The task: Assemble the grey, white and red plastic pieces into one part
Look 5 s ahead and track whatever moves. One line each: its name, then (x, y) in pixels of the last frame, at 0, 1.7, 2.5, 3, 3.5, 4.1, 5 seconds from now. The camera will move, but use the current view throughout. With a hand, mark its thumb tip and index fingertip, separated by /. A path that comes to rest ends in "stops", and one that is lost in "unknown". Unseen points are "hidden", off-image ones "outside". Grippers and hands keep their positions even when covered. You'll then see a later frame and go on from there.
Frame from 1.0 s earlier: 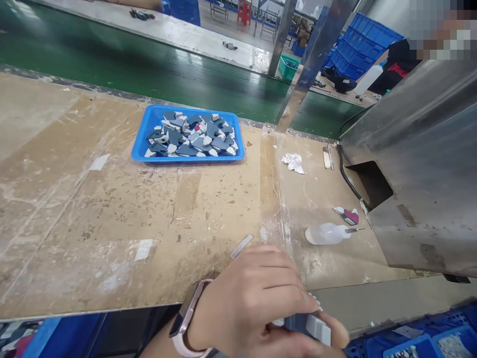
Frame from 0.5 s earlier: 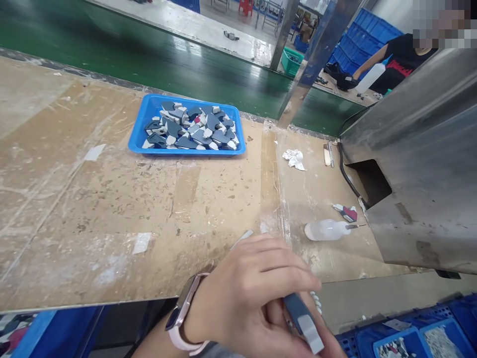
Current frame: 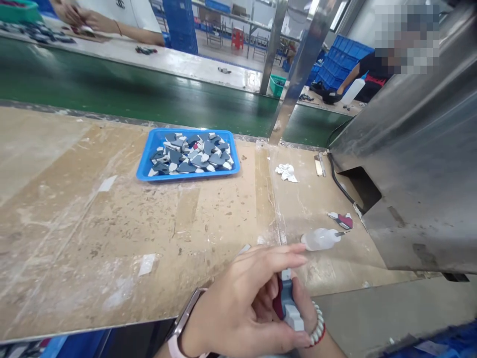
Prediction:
grey, white and red plastic part: (287, 301) (327, 351) (309, 348) outside (294, 335) (291, 328) (304, 313)
right hand: (302, 279)/(270, 296) outside/(316, 337) (296, 339)/(302, 330) outside/(264, 330) (281, 323)/(275, 343) (282, 318)/(271, 332) (288, 318)/(286, 345)

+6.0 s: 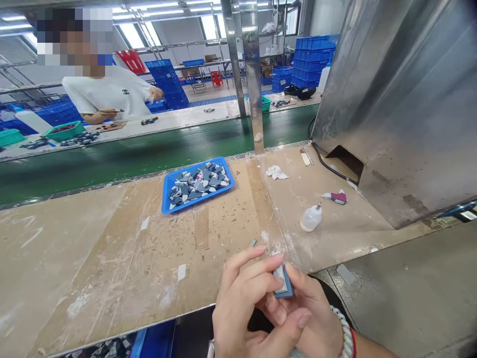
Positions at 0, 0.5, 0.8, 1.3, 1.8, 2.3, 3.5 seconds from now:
grey, white and red plastic part: (282, 282) (282, 276) (277, 285) (281, 292) (278, 295) (278, 288) (287, 297)
left hand: (300, 304)/(282, 290) (302, 287)/(283, 286) (305, 281)/(285, 286) (245, 306)/(254, 290) (257, 317)/(266, 287) (270, 309)/(269, 281) (308, 322)/(264, 261)
right hand: (287, 268)/(278, 299) (289, 263)/(275, 297) (284, 265)/(273, 304) (268, 295)/(263, 281) (264, 294)/(258, 277) (269, 289)/(259, 261) (284, 282)/(259, 252)

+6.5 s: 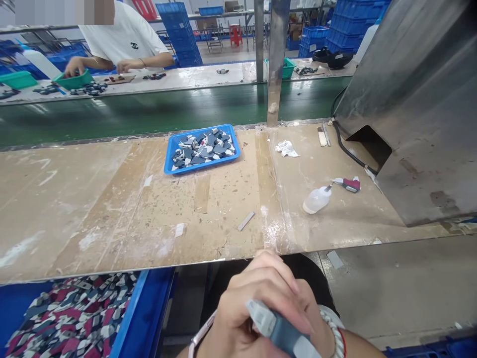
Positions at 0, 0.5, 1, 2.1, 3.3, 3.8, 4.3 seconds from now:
grey, white and red plastic part: (282, 331) (276, 323) (268, 287) (266, 289) (269, 327) outside outside

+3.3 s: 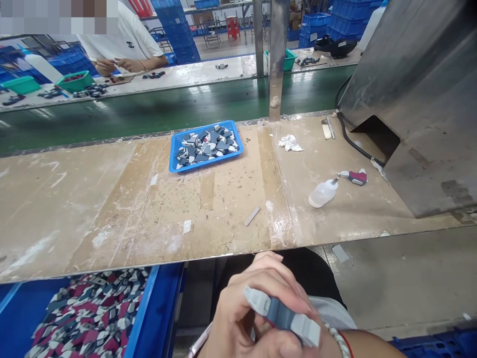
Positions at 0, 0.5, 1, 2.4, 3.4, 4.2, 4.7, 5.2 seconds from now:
grey, white and red plastic part: (282, 315) (279, 353) (254, 352) (257, 272) (266, 297) (269, 290) (270, 287) (267, 297)
left hand: outside/(315, 320) outside/(317, 349) outside (258, 287)/(266, 265) (307, 333)/(293, 287) (296, 313)/(283, 282) (293, 305)/(283, 278) (289, 307)/(278, 283)

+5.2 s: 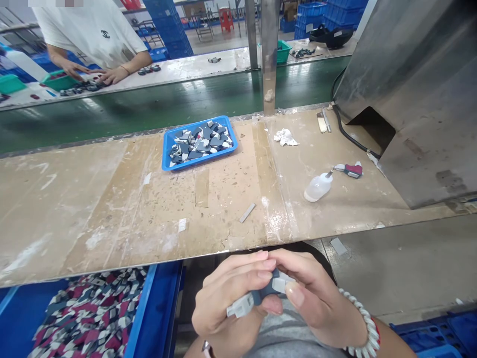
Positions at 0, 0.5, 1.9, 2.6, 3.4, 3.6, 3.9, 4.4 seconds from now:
grey, white and red plastic part: (259, 293) (263, 297) (273, 284) (277, 279) (257, 274) (261, 260) (260, 261) (265, 258)
left hand: (281, 303)/(270, 279) (289, 317)/(274, 289) (302, 314)/(289, 270) (279, 352)/(266, 240) (301, 304)/(260, 257) (297, 334)/(265, 246) (255, 259)/(264, 251) (260, 244)/(263, 241)
right hand: (279, 291)/(254, 284) (286, 299)/(255, 285) (291, 287)/(300, 299) (284, 249)/(297, 302) (256, 289)/(255, 291) (251, 281)/(256, 283) (251, 277)/(247, 271) (255, 284)/(247, 263)

